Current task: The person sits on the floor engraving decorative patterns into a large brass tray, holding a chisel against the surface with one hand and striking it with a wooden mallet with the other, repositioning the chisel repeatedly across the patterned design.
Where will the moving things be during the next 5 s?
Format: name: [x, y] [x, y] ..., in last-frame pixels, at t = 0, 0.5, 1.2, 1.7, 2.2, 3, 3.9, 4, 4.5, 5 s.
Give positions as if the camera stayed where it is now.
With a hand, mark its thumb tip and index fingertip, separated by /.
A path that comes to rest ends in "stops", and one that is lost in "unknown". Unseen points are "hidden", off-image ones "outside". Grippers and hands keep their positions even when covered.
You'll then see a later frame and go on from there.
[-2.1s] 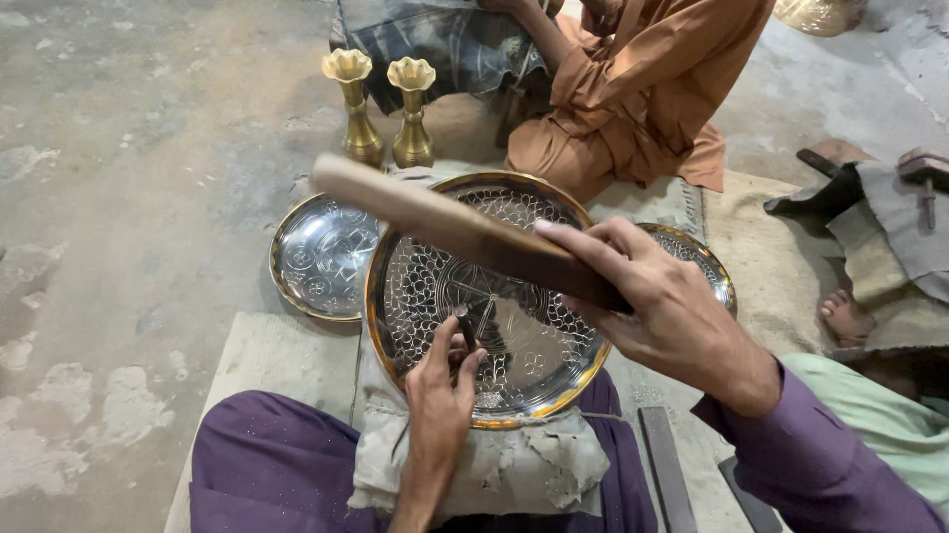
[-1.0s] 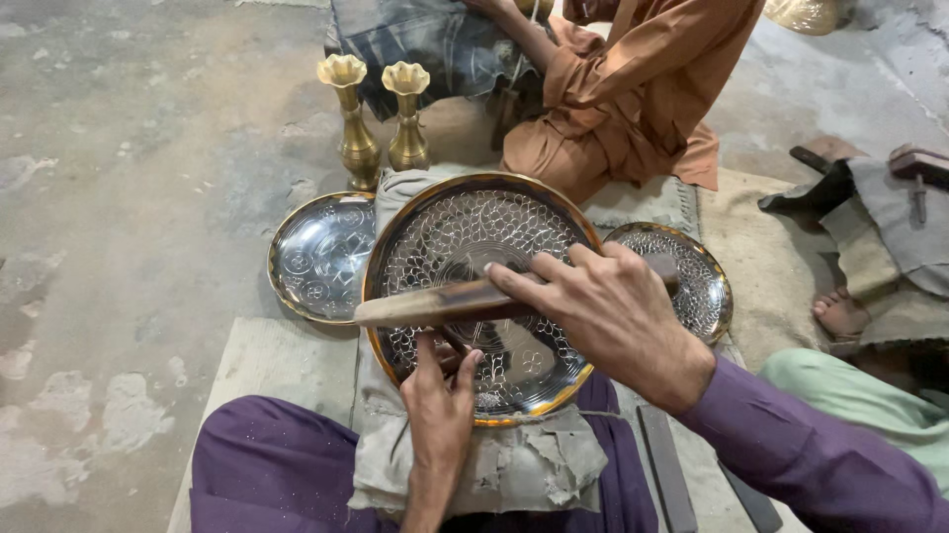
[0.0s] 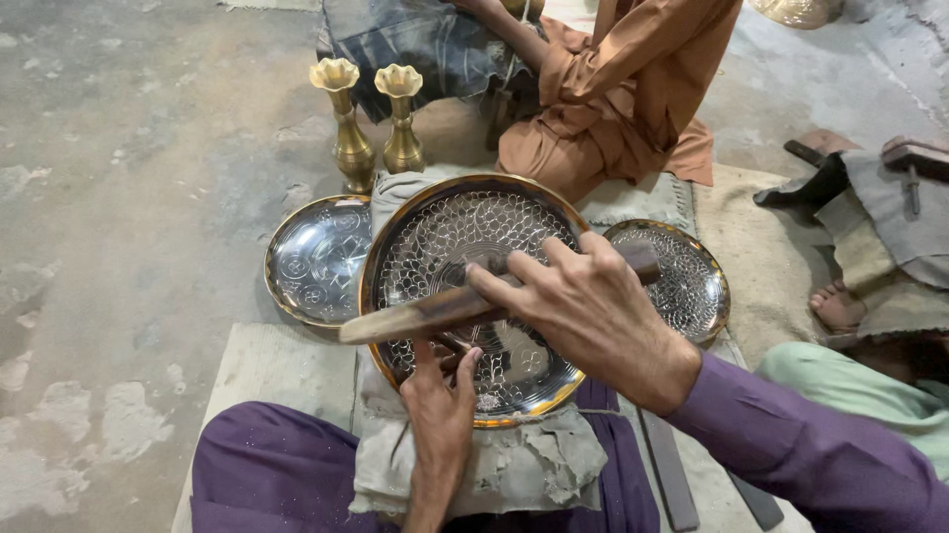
long wooden mallet stick: [500, 298] [523, 292] [545, 293] [542, 288] [584, 262] [588, 383] [665, 351] [635, 348] [642, 357] [647, 351]
small dark metal chisel: [451, 343] [465, 338] [472, 340] [477, 332] [457, 314] [515, 360] [521, 347] [515, 342] stops
left hand: [472, 350]/[441, 324] [484, 352]/[452, 310] [480, 354]/[459, 312] [489, 351]/[469, 311] [466, 337]/[462, 299] [492, 367]/[528, 349] [491, 370]/[521, 334] [492, 366]/[519, 326] stops
right hand: [520, 298]/[478, 261] [552, 290]/[512, 262] [583, 297]/[538, 261] [595, 291]/[546, 256] [620, 331]/[624, 277] [616, 421]/[613, 398] [611, 396]/[629, 370] [605, 403]/[620, 369] [627, 400]/[639, 361] [627, 418]/[632, 374]

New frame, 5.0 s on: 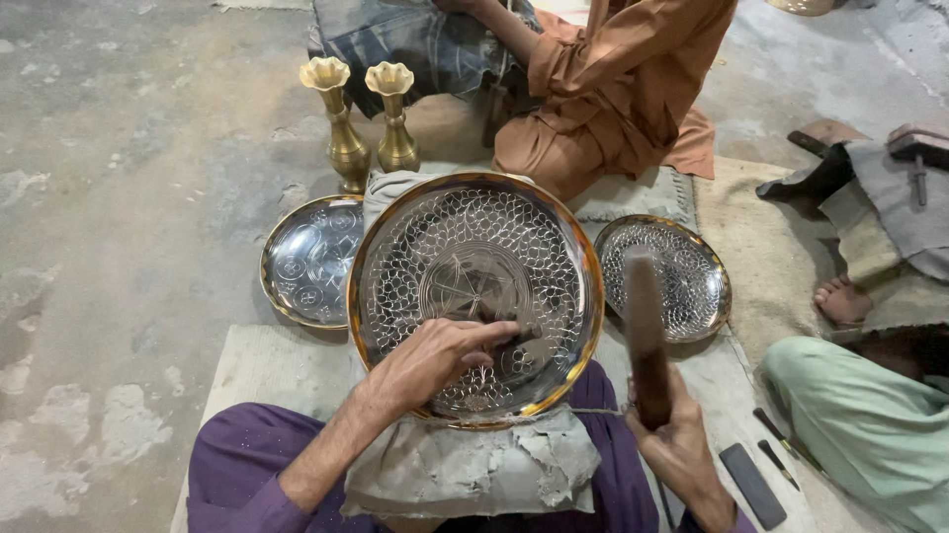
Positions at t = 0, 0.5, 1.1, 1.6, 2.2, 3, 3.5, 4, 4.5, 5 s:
long wooden mallet stick: [647, 348] [625, 368] [629, 397] [611, 379] [601, 377] [622, 382] [606, 322] [589, 306] [580, 300] [598, 326]
small dark metal chisel: [513, 339] [521, 343] [518, 367] [515, 338] [518, 351] [495, 325] [460, 328] [456, 335] [456, 338] [498, 336]
left hand: [491, 366]/[518, 325] [494, 371]/[522, 327] [494, 369]/[531, 353] [489, 370]/[515, 324] [495, 374]/[526, 333] [484, 355]/[496, 307] [469, 364]/[454, 318] [462, 361]/[448, 317] [473, 362]/[450, 320] [485, 366]/[497, 325]
right hand: [627, 416]/[631, 371] [627, 417]/[644, 374] [626, 423]/[645, 400] [625, 426]/[639, 390] [642, 434]/[636, 381] [646, 428]/[651, 382] [633, 368]/[630, 306] [598, 314]/[542, 272] [593, 308]/[536, 270] [639, 362]/[618, 304]

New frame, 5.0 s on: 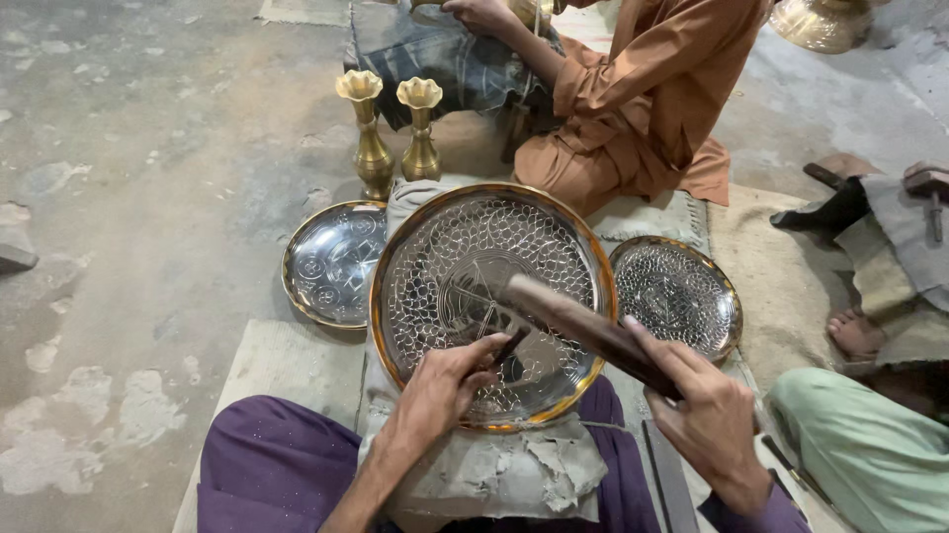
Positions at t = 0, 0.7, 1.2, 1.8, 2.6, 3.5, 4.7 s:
long wooden mallet stick: [608, 342] [601, 290] [591, 317] [671, 341] [606, 355] [666, 457] [673, 403]
small dark metal chisel: [509, 346] [478, 333] [469, 328] [511, 355] [498, 338] [519, 389] [462, 312]
left hand: [494, 375]/[508, 336] [479, 367]/[470, 322] [471, 352]/[468, 318] [485, 383]/[517, 339] [483, 372]/[497, 323] [493, 396]/[526, 377] [463, 346]/[461, 295]
right hand: [647, 380]/[629, 321] [627, 347]/[624, 276] [637, 358]/[615, 290] [640, 407]/[669, 359] [628, 407]/[629, 337] [634, 457]/[664, 410] [656, 442]/[673, 406]

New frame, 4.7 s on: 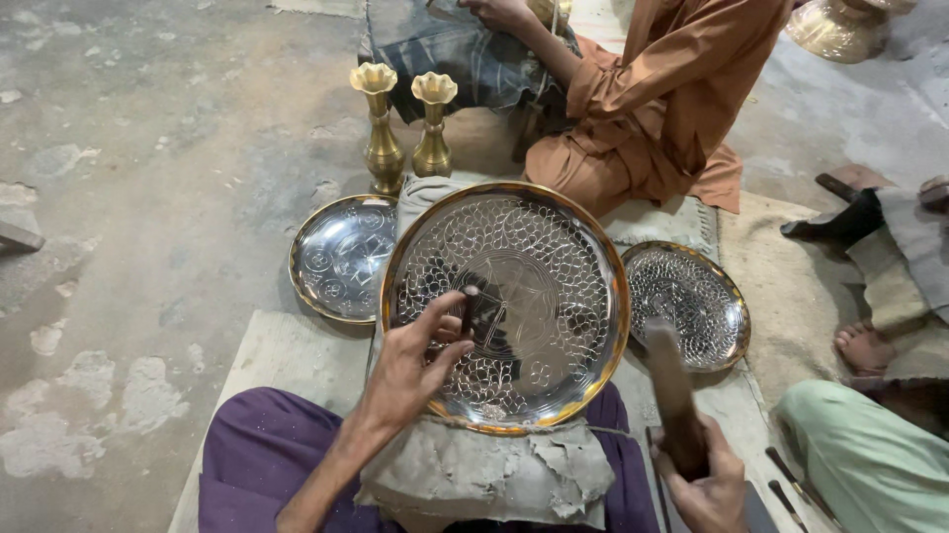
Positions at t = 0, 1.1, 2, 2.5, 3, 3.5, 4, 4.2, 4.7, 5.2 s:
long wooden mallet stick: [676, 410] [670, 344] [732, 366] [651, 335] [635, 339] [618, 353] [616, 363] [637, 364] [682, 387] [669, 376]
small dark metal chisel: [469, 311] [444, 305] [501, 302] [529, 321] [537, 329] [549, 339] [546, 342] [546, 341] [523, 320] [539, 341]
left hand: [468, 345]/[468, 293] [458, 327]/[445, 292] [501, 340]/[496, 283] [514, 343]/[536, 305] [516, 354]/[544, 313] [522, 359]/[555, 322] [520, 360]/[552, 327] [517, 361]/[552, 326] [511, 346]/[531, 307] [514, 364]/[546, 324]
right hand: [657, 449]/[676, 413] [621, 375]/[627, 368] [644, 409]/[653, 394] [621, 424]/[649, 378] [628, 411]/[658, 358] [627, 421]/[650, 358] [623, 436]/[648, 377] [626, 432]/[657, 377] [635, 443]/[646, 427] [652, 424]/[679, 380]

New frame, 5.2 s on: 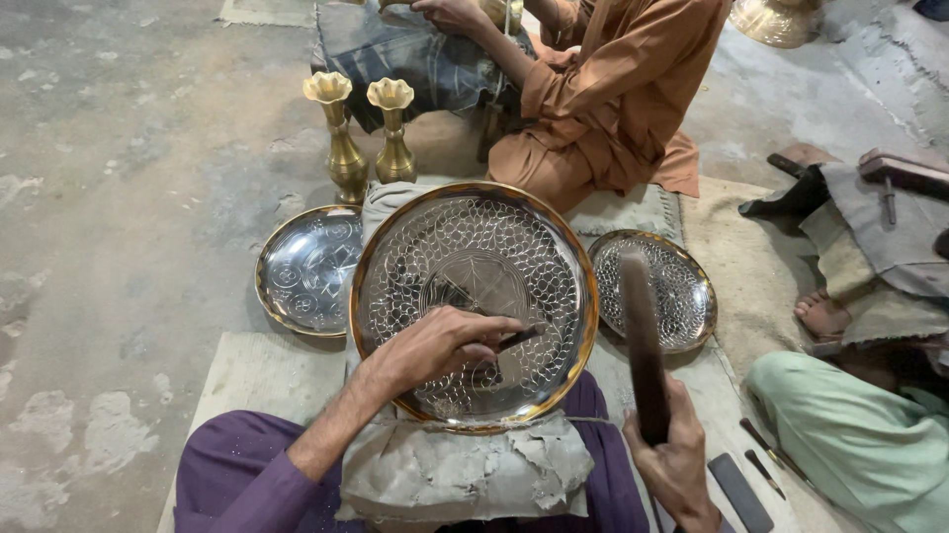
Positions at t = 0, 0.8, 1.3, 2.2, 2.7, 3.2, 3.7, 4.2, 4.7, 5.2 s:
long wooden mallet stick: [645, 360] [584, 281] [590, 300] [598, 361] [597, 381] [600, 419] [626, 455] [642, 363] [623, 365] [619, 406]
small dark metal chisel: [516, 338] [486, 321] [505, 326] [522, 345] [526, 363] [528, 390] [527, 396] [497, 312] [524, 365] [524, 376]
left hand: [493, 363]/[521, 320] [479, 344]/[487, 304] [491, 356]/[507, 310] [501, 369]/[530, 331] [498, 369]/[536, 349] [492, 368]/[535, 377] [487, 373]/[533, 383] [492, 349]/[502, 302] [497, 380]/[532, 355] [501, 374]/[536, 361]
right hand: [632, 409]/[654, 363] [611, 348]/[604, 267] [615, 359]/[629, 297] [629, 413]/[629, 371] [616, 420]/[620, 392] [595, 415]/[619, 394] [614, 404]/[634, 395] [614, 407]/[628, 390] [609, 416]/[645, 376] [604, 419]/[626, 389]

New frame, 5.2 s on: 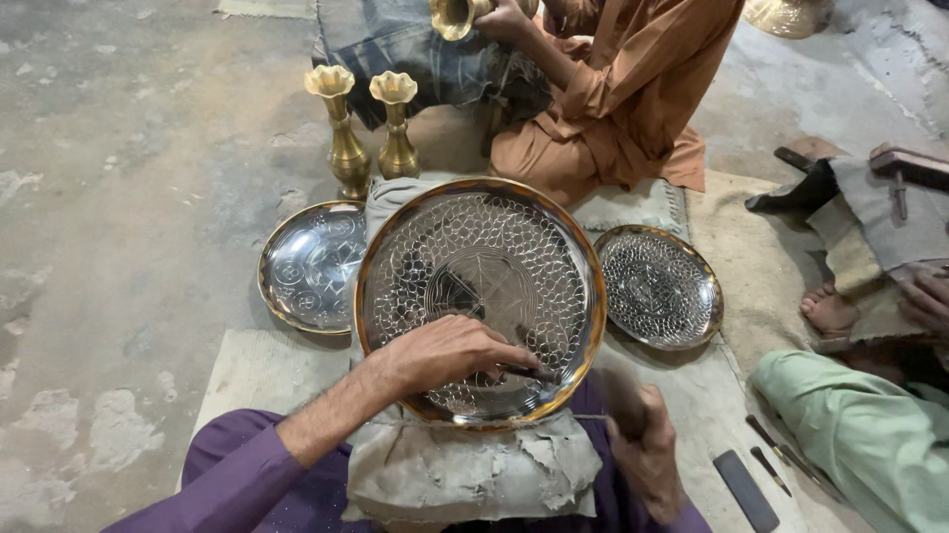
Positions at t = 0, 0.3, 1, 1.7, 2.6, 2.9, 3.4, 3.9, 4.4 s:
long wooden mallet stick: [624, 403] [595, 363] [610, 267] [523, 267] [593, 330] [615, 319] [617, 331] [613, 357] [598, 367]
small dark metal chisel: [529, 373] [525, 353] [490, 320] [440, 321] [517, 336] [515, 334] [520, 339] [524, 350] [525, 362]
left hand: [506, 371]/[541, 358] [502, 368]/[533, 339] [478, 347]/[486, 307] [468, 347]/[449, 317] [499, 362]/[518, 317] [499, 361]/[519, 314] [496, 365]/[520, 323] [497, 373]/[530, 337] [495, 373]/[536, 349]
right hand: [608, 415]/[632, 386] [623, 404]/[623, 375] [612, 335]/[624, 258] [591, 314]/[546, 239] [635, 385]/[634, 338] [625, 374]/[632, 340] [622, 381]/[629, 349] [620, 392]/[628, 366] [614, 403]/[622, 381]

